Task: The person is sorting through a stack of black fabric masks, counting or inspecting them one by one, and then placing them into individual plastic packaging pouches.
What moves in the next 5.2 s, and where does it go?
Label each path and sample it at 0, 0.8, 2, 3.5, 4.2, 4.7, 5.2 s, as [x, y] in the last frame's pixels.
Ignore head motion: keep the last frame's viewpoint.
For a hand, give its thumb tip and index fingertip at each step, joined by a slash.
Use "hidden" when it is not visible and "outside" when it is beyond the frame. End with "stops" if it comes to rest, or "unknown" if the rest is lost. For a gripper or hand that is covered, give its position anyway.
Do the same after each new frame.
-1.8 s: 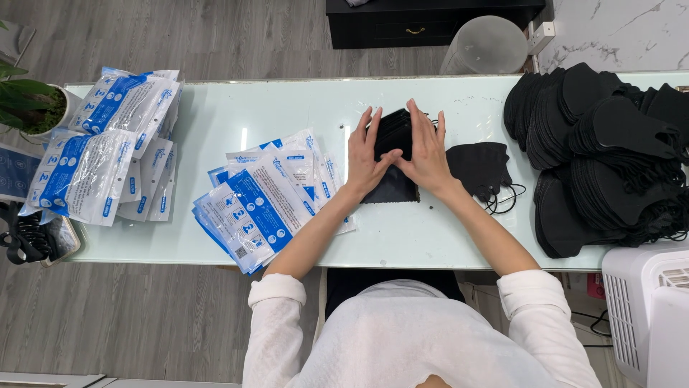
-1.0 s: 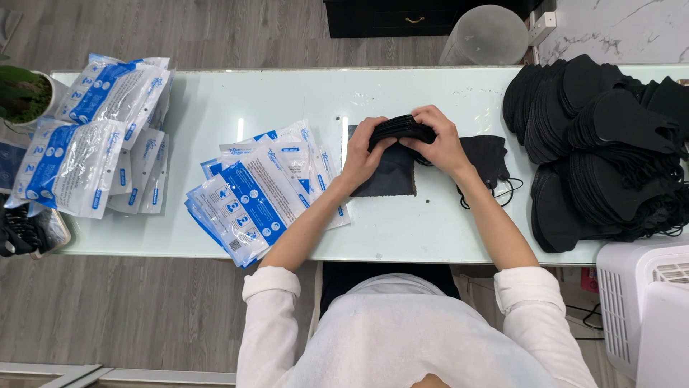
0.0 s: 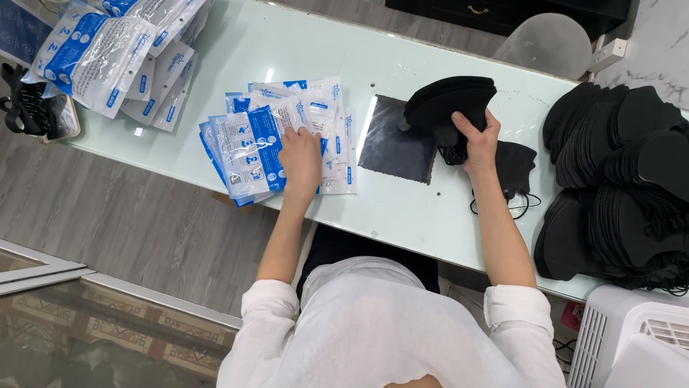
stack of black fabric masks: [450, 107] [472, 103] [470, 104] [457, 116] [447, 130] hidden hidden
blue and white plastic pouch: [262, 147] [288, 111] [403, 89] [411, 79] [409, 92] [437, 108] [458, 120]
left hand: [318, 136]/[306, 141] [313, 123]/[317, 96] [438, 91]/[433, 98] [445, 93]/[444, 99] [448, 108]/[444, 114] [480, 150]/[486, 149] [453, 101]/[466, 95]
right hand: [450, 108]/[458, 100] [475, 106]/[481, 101] [467, 107]/[471, 103] [447, 120]/[452, 113] [441, 121]/[446, 114] [455, 124]/[454, 113] [466, 124]/[472, 130]

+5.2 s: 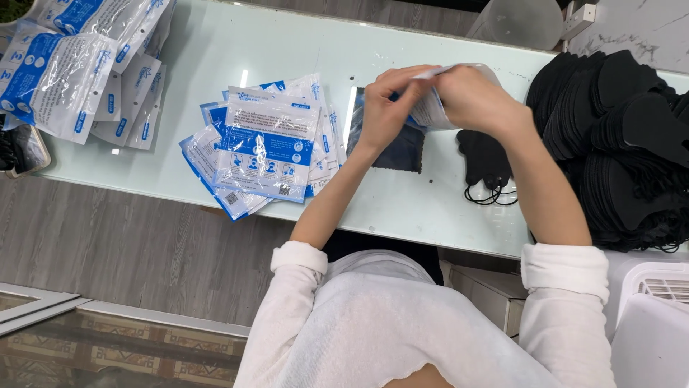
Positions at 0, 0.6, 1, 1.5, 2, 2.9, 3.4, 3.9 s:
blue and white plastic pouch: [433, 99] [418, 101] [417, 96] [421, 98] [424, 96] [428, 101] [426, 102] [425, 109]
left hand: [426, 80]/[438, 72] [387, 65]/[404, 77] [410, 77]/[404, 93] [424, 82]/[430, 61] [424, 68]/[431, 62] [412, 71]/[418, 66] [406, 71]/[410, 72] [421, 83]/[422, 81]
right hand: [442, 103]/[449, 107] [423, 106]/[446, 117] [440, 80]/[434, 77] [451, 82]/[448, 79] [449, 77]/[450, 72] [474, 78]/[477, 78] [468, 79]/[473, 82] [467, 79]/[463, 85]

